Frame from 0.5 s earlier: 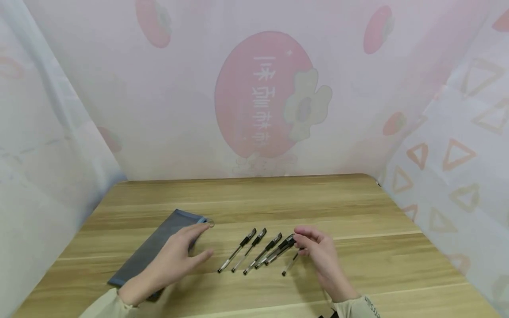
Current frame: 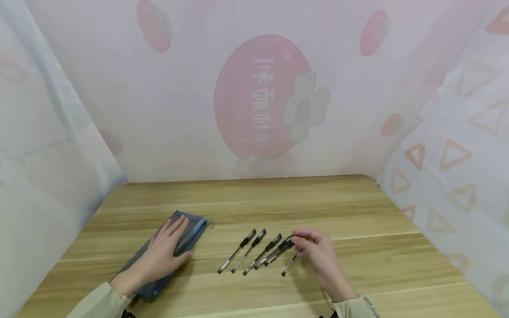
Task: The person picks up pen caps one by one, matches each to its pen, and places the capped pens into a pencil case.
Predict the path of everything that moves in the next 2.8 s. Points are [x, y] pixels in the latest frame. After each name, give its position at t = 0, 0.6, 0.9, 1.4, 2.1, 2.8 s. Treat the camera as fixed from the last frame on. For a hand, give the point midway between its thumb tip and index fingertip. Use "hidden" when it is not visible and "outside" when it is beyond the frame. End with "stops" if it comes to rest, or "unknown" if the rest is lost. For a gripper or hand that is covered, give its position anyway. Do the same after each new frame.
blue mesh pencil case: [163, 252] [165, 251] [165, 249] [164, 247] [175, 254] [179, 263]
left hand: [185, 235] [182, 239] [181, 237] [174, 232] [178, 231] [173, 236]
right hand: [286, 235] [282, 238] [282, 239] [281, 240] [279, 240] [272, 243]

